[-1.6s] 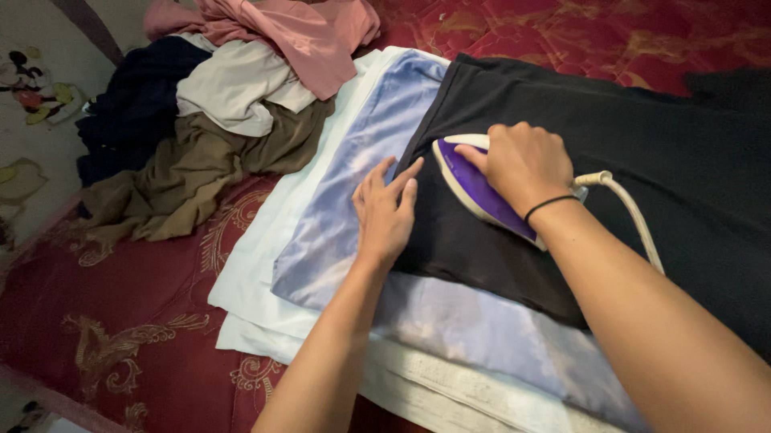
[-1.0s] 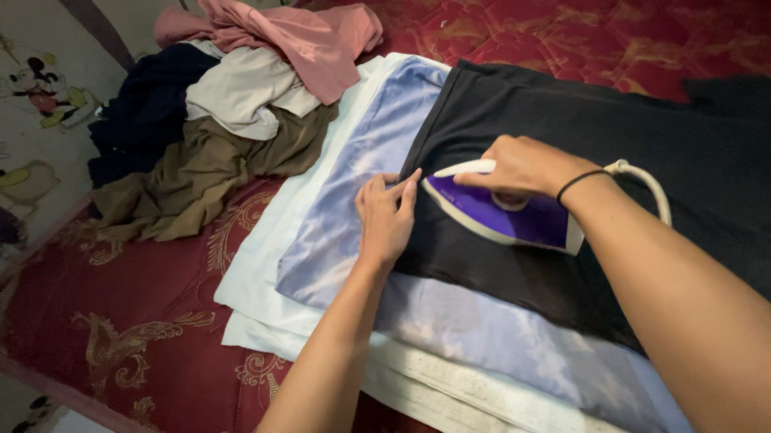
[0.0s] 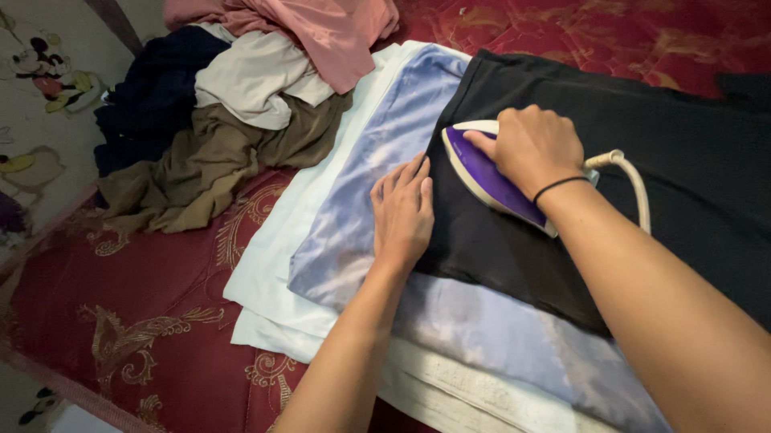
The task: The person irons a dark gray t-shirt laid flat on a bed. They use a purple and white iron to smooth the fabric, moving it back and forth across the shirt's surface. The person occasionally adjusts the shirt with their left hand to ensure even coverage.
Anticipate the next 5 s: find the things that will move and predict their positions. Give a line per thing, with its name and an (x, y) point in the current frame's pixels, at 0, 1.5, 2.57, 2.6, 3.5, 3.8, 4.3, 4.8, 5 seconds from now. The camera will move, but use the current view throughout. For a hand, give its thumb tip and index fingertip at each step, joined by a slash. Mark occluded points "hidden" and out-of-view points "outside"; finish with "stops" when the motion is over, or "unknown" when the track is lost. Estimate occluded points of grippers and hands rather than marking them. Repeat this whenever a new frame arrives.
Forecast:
purple and white iron: (506, 176) (558, 248) (512, 219) (511, 220) (513, 254) (500, 240) (491, 205) (506, 234) (521, 244)
left hand: (427, 181)/(425, 161) (403, 218)/(402, 180) (398, 223)/(413, 184) (399, 222)/(412, 184) (412, 221)/(406, 181) (408, 220)/(406, 180) (406, 234)/(418, 187) (415, 228)/(413, 185) (420, 223)/(419, 188)
right hand: (466, 137)/(510, 140) (504, 209)/(542, 229) (466, 180)/(511, 193) (466, 181)/(512, 199) (465, 216)/(491, 204) (458, 200)/(490, 196) (454, 156)/(479, 155) (459, 193)/(476, 194) (473, 208)/(491, 201)

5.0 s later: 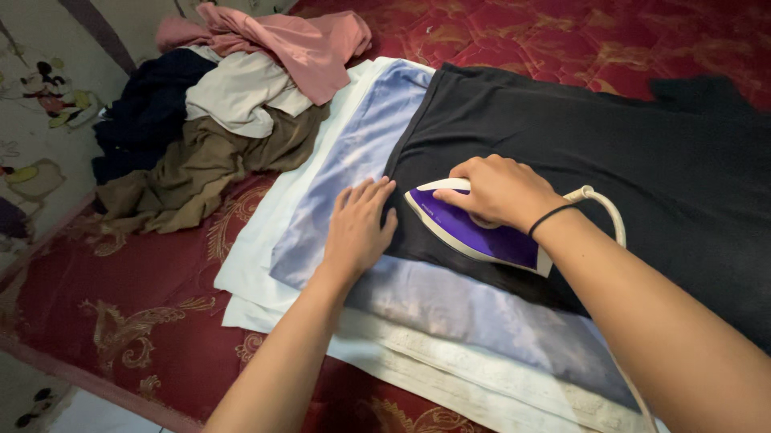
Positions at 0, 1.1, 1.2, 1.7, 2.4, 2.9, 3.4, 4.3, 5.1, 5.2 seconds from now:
purple and white iron: (479, 226) (538, 256) (532, 253) (508, 227) (455, 183) (491, 183) (541, 191) (568, 253) (566, 189) (570, 185)
left hand: (392, 212)/(391, 180) (437, 208)/(430, 170) (437, 208)/(430, 169) (437, 206)/(420, 163) (431, 203)/(400, 161) (429, 203)/(401, 162) (427, 203)/(405, 161) (485, 210)/(491, 175) (503, 214)/(491, 173) (503, 212)/(490, 171)
right hand: (436, 196)/(454, 190) (497, 222)/(522, 214) (494, 216)/(521, 213) (472, 189)/(497, 186) (421, 149)/(450, 148) (455, 150)/(481, 144) (503, 153)/(520, 153) (528, 217)/(549, 208) (538, 148)/(566, 146) (542, 143)/(564, 143)

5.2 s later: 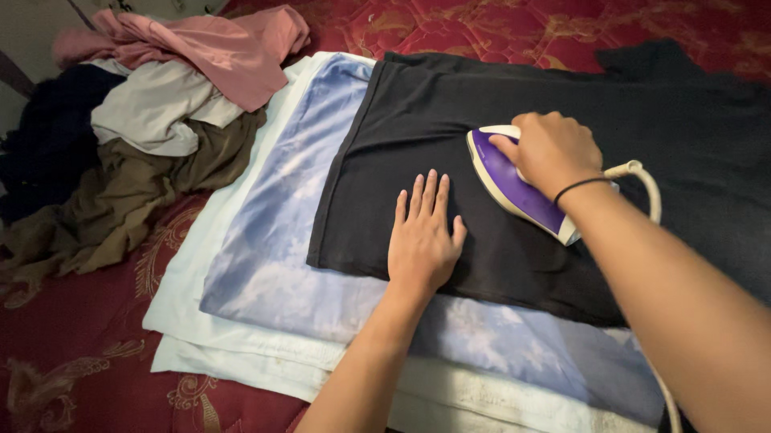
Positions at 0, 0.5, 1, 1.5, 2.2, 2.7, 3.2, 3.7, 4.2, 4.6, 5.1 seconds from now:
purple and white iron: (525, 183) (558, 231) (563, 265) (552, 253) (565, 210) (600, 255) (617, 275) (608, 249) (587, 201) (589, 193) (644, 216)
left hand: (458, 219)/(440, 176) (462, 221)/(446, 178) (460, 220)/(459, 182) (477, 226)/(462, 180) (488, 230)/(469, 180) (492, 192)/(490, 186) (516, 208)/(524, 176) (534, 216)/(514, 172) (535, 220)/(511, 171) (532, 219)/(510, 171) (529, 219)/(508, 172)
right hand: (491, 141)/(515, 139) (513, 188)/(531, 197) (511, 230)/(546, 246) (513, 211)/(544, 205) (527, 166)/(546, 168) (551, 219)/(565, 212) (571, 242)/(598, 235) (571, 209)/(606, 209) (555, 163)/(587, 161) (557, 151)/(579, 146) (603, 171)/(625, 167)

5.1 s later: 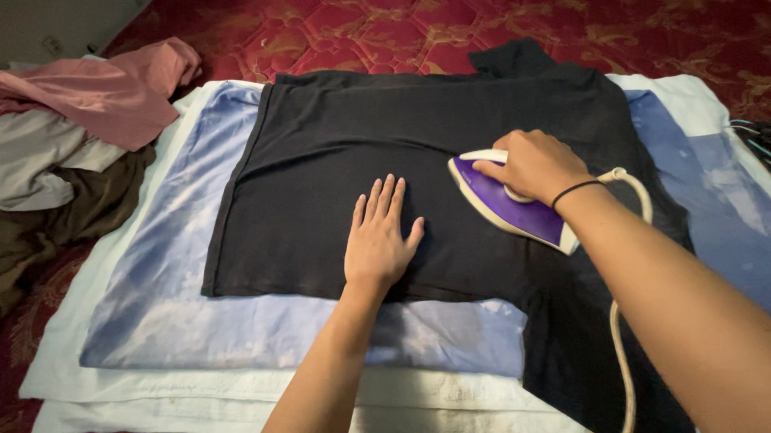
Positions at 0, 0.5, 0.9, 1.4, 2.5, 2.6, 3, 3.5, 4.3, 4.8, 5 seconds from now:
purple and white iron: (516, 202) (536, 248) (533, 250) (515, 227) (528, 203) (542, 207) (574, 216) (557, 209) (489, 170) (520, 206) (533, 224)
left hand: (421, 220)/(396, 179) (424, 222)/(412, 185) (442, 222)/(444, 186) (458, 232)/(445, 190) (447, 228)/(435, 187) (447, 228)/(434, 188) (448, 228)/(434, 188) (459, 234)/(450, 193) (484, 256)/(488, 216) (465, 241)/(463, 206) (459, 235)/(451, 209)
right hand: (475, 167)/(495, 161) (484, 223)/(513, 228) (486, 221)/(513, 212) (476, 195)/(508, 189) (489, 173)/(509, 171) (500, 176)/(522, 172) (532, 186)/(549, 186) (516, 178)/(542, 178) (456, 141)/(481, 139) (480, 177)/(507, 183) (487, 199)/(513, 201)

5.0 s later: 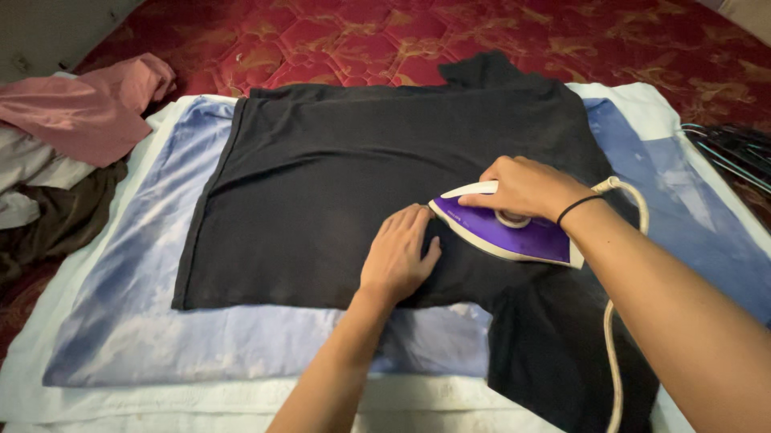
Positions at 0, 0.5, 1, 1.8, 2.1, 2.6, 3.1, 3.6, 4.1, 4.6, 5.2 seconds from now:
purple and white iron: (508, 226) (515, 227) (502, 207) (572, 195) (596, 210) (607, 249) (621, 244) (616, 203) (650, 224) (669, 254) (653, 226)
left hand: (436, 240)/(428, 213) (445, 224)/(438, 186) (459, 229)/(443, 192) (460, 229)/(446, 190) (461, 228)/(447, 191) (475, 231)/(468, 200) (550, 245)/(538, 198) (575, 250)/(555, 206) (608, 273)/(603, 236) (644, 320)/(648, 300) (647, 325)/(653, 303)
right hand: (462, 203)/(488, 203) (471, 202)/(501, 190) (465, 178)/(499, 171) (538, 161)/(572, 160) (555, 171)/(583, 182) (557, 218)/(595, 231) (580, 205)/(616, 202) (587, 164)/(622, 160) (610, 184)/(630, 184) (618, 221)/(641, 228) (615, 187)/(651, 184)

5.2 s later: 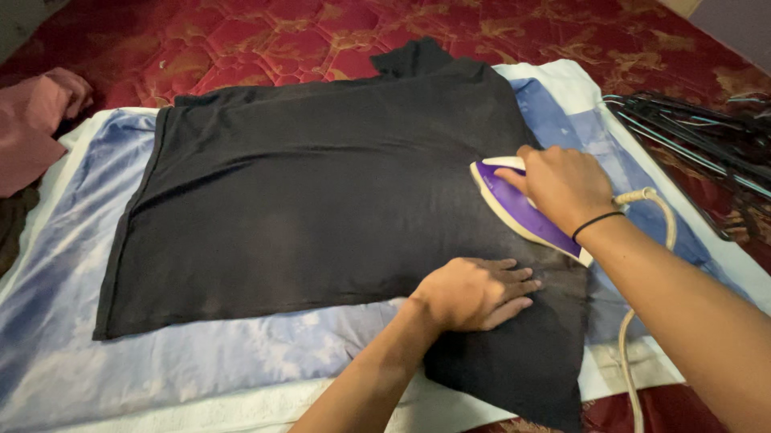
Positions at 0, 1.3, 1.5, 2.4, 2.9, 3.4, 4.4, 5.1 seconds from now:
purple and white iron: (532, 209) (526, 216) (520, 208) (492, 158) (525, 180) (522, 184) (513, 156) (532, 203)
left hand: (526, 305)/(534, 284) (456, 222)/(445, 185) (458, 219)/(447, 181) (447, 189)/(432, 155) (445, 179)/(438, 143) (465, 129)/(472, 132) (464, 148)/(461, 121) (463, 196)/(450, 161)
right hand: (496, 175)/(530, 170) (488, 186)/(518, 176) (486, 174)/(514, 169) (465, 127)/(490, 124) (487, 151)/(506, 154) (481, 161)/(501, 161) (489, 117)/(512, 120) (497, 158)/(517, 165)

